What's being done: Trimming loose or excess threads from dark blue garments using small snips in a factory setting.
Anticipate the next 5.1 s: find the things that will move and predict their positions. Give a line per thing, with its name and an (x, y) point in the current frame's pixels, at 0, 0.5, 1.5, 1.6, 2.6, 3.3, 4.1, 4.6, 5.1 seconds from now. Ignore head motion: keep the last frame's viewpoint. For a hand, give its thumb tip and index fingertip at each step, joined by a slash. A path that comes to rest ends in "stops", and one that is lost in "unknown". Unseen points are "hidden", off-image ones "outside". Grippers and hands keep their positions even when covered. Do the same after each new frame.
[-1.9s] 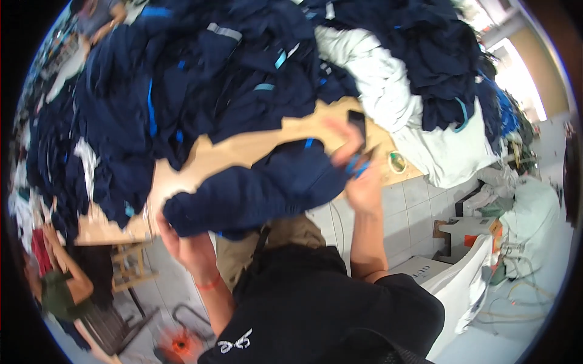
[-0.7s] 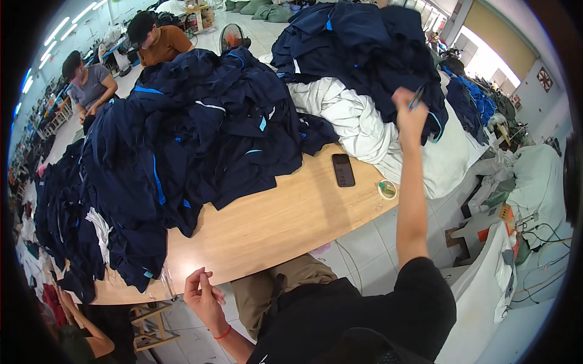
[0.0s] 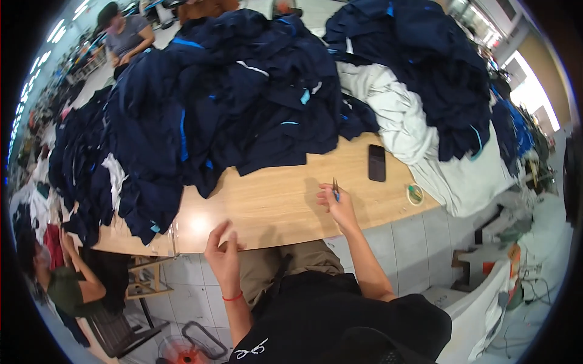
navy shorts with blue stripe: (424, 41) (424, 41) (281, 191) (283, 197) (337, 209) (334, 216) (284, 213) (290, 216) (294, 208)
blue-handled thread snips: (336, 191) (421, 77) (355, 146) (356, 154) (411, 168) (420, 171) (344, 213) (374, 182) (361, 192)
left hand: (234, 235)/(223, 223) (204, 244)/(189, 231) (262, 239)/(252, 212) (263, 238)/(253, 212) (302, 202)/(302, 191) (292, 209)/(297, 208) (298, 251)/(288, 243) (226, 214)/(222, 209) (284, 232)/(283, 234)
right hand: (328, 187)/(321, 189) (426, 85)/(425, 74) (332, 151)/(323, 155) (335, 156)/(325, 158) (395, 180)/(387, 163) (412, 177)/(401, 159) (336, 221)/(339, 214) (359, 174)/(358, 175) (344, 190)/(341, 176)

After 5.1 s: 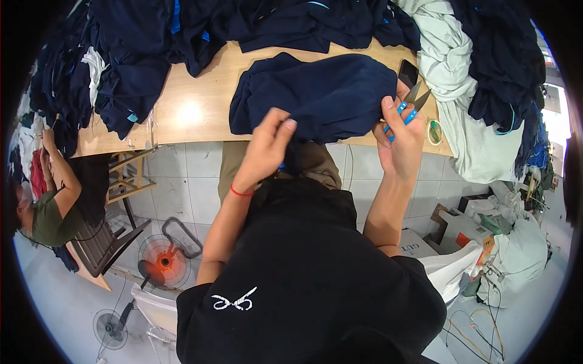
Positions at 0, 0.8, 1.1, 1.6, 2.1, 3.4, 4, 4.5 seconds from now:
navy shorts with blue stripe: (314, 98) (291, 108) (284, 105) (289, 101) (287, 107) (285, 82) (335, 64) hidden
blue-handled thread snips: (409, 108) (386, 96) (339, 98) (349, 100) (349, 99) (348, 98) hidden hidden
left hand: (292, 125)/(289, 127) (235, 116)/(230, 98) (241, 260)/(244, 259) (245, 207)/(255, 190) (247, 175)/(261, 156) (263, 117)/(287, 86) (171, 123)/(185, 134) (169, 135)/(175, 136)
right hand: (390, 97)/(389, 79) (364, 89)/(370, 76) (329, 95)/(339, 83) (334, 95)/(345, 85) (333, 95)/(344, 86) (334, 93)/(343, 85) (406, 4)/(409, 5) unknown

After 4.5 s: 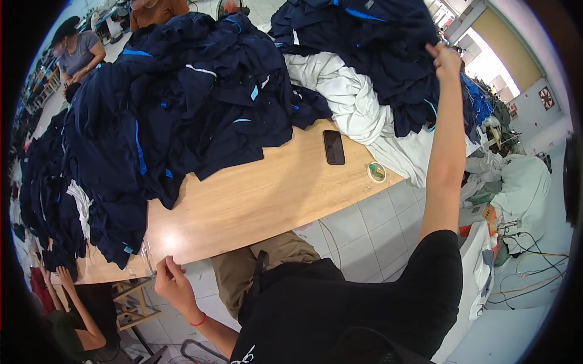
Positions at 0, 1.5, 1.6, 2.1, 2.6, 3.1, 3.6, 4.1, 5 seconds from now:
navy shorts with blue stripe: (383, 27) (365, 41) stops
blue-handled thread snips: hidden (262, 170) (246, 164) (259, 186) (275, 259) (281, 192) hidden hidden (299, 188)
navy shorts with elastic waistband: (232, 153) (228, 153) (213, 152) (212, 158) (227, 210) (227, 216) (240, 207) (239, 208) (235, 209)
left hand: (167, 259)/(171, 259) (185, 273)/(185, 262) (183, 279)/(182, 268) (187, 277)/(184, 264) (202, 265)/(203, 248) (250, 254)/(235, 249) (266, 238)/(262, 225) (313, 224)/(323, 209) (216, 236)/(207, 218)
right hand: (441, 42)/(438, 45) (251, 177)/(249, 170) (236, 174)/(235, 167) (251, 185)/(261, 185) (269, 264)/(281, 259) (265, 199)/(265, 191) (317, 184)/(313, 167) (426, 177)/(431, 168) (286, 195)/(285, 183)

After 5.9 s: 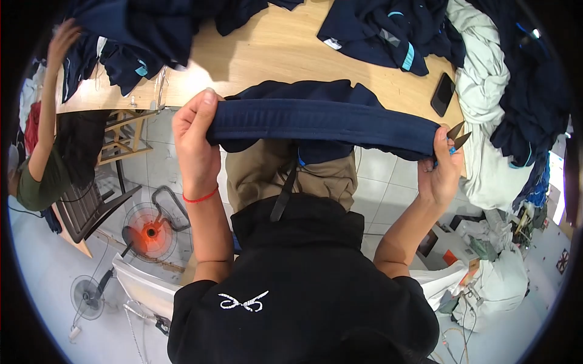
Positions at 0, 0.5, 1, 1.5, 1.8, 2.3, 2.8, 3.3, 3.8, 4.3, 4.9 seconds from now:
blue-handled thread snips: (454, 143) (453, 152) (441, 175) (437, 193) (438, 194) (437, 195) (384, 153) (386, 110) (405, 90) stops
navy shorts with elastic waistband: (319, 120) (325, 130) (324, 125) (321, 131) (322, 133) (321, 133) (313, 106) (311, 109) (271, 133) (300, 105) (299, 102)
left hand: (206, 93)/(222, 109) (200, 100)/(217, 108) (233, 134)/(221, 140) (212, 134)/(204, 153) (212, 134)/(204, 154) (215, 135)/(203, 158) (296, 134)/(296, 102) (246, 107)/(258, 78) (307, 118)/(310, 109) (214, 12)/outside (112, 34)/(111, 31)
right hand: (442, 125)/(443, 131) (440, 138)/(439, 137) (416, 154)/(428, 154) (435, 161)/(441, 163) (436, 160)/(443, 165) (439, 157)/(443, 169) (374, 145)/(377, 140) (375, 113)/(385, 103) (350, 126)/(327, 86) (338, 83)/(346, 80) (335, 78)/(340, 81)

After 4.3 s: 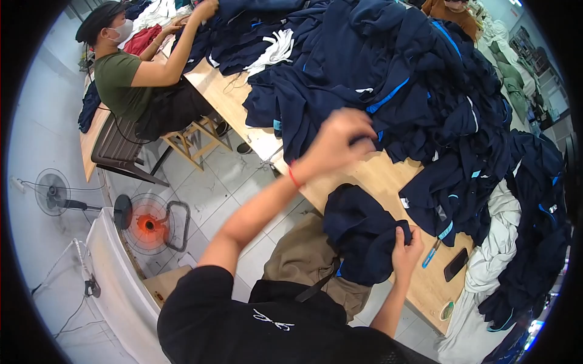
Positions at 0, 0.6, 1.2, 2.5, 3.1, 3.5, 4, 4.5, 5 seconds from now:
navy shorts with elastic waistband: (363, 234) (358, 230) (357, 229) (370, 246) (364, 250) (366, 253) (364, 247) (369, 248) (374, 251)
white drawstring: hidden hidden (267, 55) (401, 246) (394, 235) (367, 213) (373, 277) (372, 267) (377, 268)
left hand: (366, 144)/(368, 132) (268, 68)/(268, 64) (276, 69)/(278, 60) (374, 262)/(399, 254) (369, 254)/(391, 239) (376, 248)/(391, 236) (369, 269)/(369, 264) (365, 259)/(362, 260) (366, 265)/(360, 262)
right hand: (395, 231)/(401, 232) (391, 226)/(392, 229) (390, 226)/(392, 228) (409, 266)/(409, 249) (386, 248)/(383, 244) (381, 261)/(384, 259) (379, 276)/(383, 272) (376, 269)/(380, 266) (375, 266)/(378, 263)

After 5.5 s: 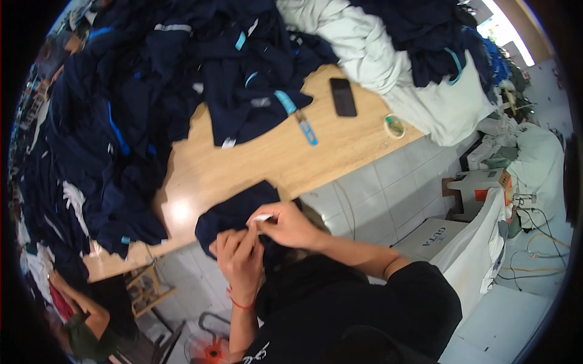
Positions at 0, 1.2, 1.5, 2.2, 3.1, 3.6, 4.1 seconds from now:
navy shorts with elastic waistband: (239, 218) (243, 217) (242, 215) (237, 237) (228, 263) (248, 252) (241, 255)
white drawstring: (262, 218) (243, 227) (242, 228) (249, 223) (267, 301) (224, 220) hidden
left hand: (255, 240)/(254, 225) (240, 227)/(239, 221) (234, 225)/(234, 221) (212, 235)/(221, 231) (243, 318)/(239, 314) (211, 229)/(218, 232) (176, 194)/(189, 204)
right hand: (253, 226)/(249, 223) (249, 230)/(248, 225) (254, 231)/(256, 228) (255, 210)/(260, 221) (277, 299)/(292, 292) (251, 229)/(259, 223) (190, 217)/(174, 209)

